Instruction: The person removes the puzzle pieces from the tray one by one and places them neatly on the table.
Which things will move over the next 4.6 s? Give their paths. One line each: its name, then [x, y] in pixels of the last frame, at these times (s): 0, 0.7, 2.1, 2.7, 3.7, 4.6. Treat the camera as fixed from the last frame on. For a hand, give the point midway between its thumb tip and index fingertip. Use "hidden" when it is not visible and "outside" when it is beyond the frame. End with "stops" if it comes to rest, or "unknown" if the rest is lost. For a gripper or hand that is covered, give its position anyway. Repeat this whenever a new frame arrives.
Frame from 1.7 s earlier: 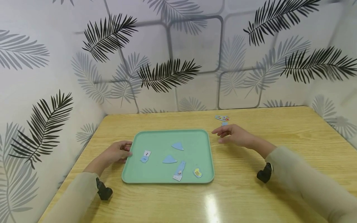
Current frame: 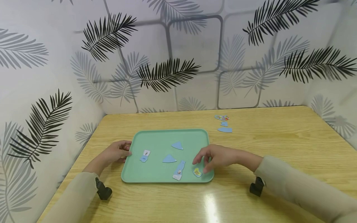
small yellow and white puzzle piece: [197, 172] [197, 172] [198, 172] [201, 167] [216, 146] [224, 139]
right hand: [198, 164] [196, 168] [197, 169] [199, 164] [213, 145] [221, 138]

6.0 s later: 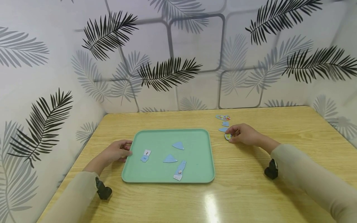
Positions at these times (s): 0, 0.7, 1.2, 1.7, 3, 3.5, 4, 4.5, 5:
right hand: [224, 136] [224, 136] [224, 135] [224, 134] [204, 132] [191, 135] [183, 139] [181, 141] [180, 142]

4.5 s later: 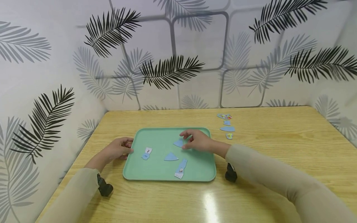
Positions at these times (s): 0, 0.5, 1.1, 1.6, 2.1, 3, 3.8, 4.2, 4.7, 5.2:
blue triangular puzzle piece: [179, 144] [179, 144] [179, 144] [180, 144] [181, 143] [191, 144] [210, 142] [218, 142] [227, 143] [230, 144]
right hand: [182, 139] [182, 141] [181, 142] [182, 142] [183, 141] [191, 142] [209, 140] [217, 141] [225, 141] [228, 141]

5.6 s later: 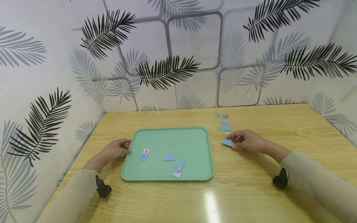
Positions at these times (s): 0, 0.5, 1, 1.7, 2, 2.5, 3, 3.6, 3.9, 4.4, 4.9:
right hand: [226, 140] [226, 140] [226, 140] [226, 141] [226, 140] [219, 137] [207, 139] [192, 147] [188, 151] [183, 156] [181, 158]

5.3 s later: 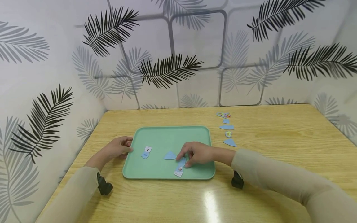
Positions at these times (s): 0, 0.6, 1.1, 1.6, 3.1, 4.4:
long blue and white puzzle piece: [180, 167] [180, 168] [181, 168] [182, 166] [210, 147] [232, 149]
right hand: [182, 159] [182, 161] [183, 161] [184, 160] [210, 144] [230, 146]

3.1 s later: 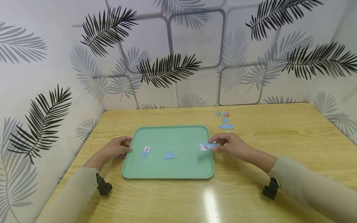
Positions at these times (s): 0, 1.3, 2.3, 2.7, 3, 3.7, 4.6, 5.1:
long blue and white puzzle piece: [209, 146] [231, 148] stops
right hand: [209, 144] [229, 146] [229, 147] [229, 147] [229, 147] [228, 140] [203, 138] [184, 144]

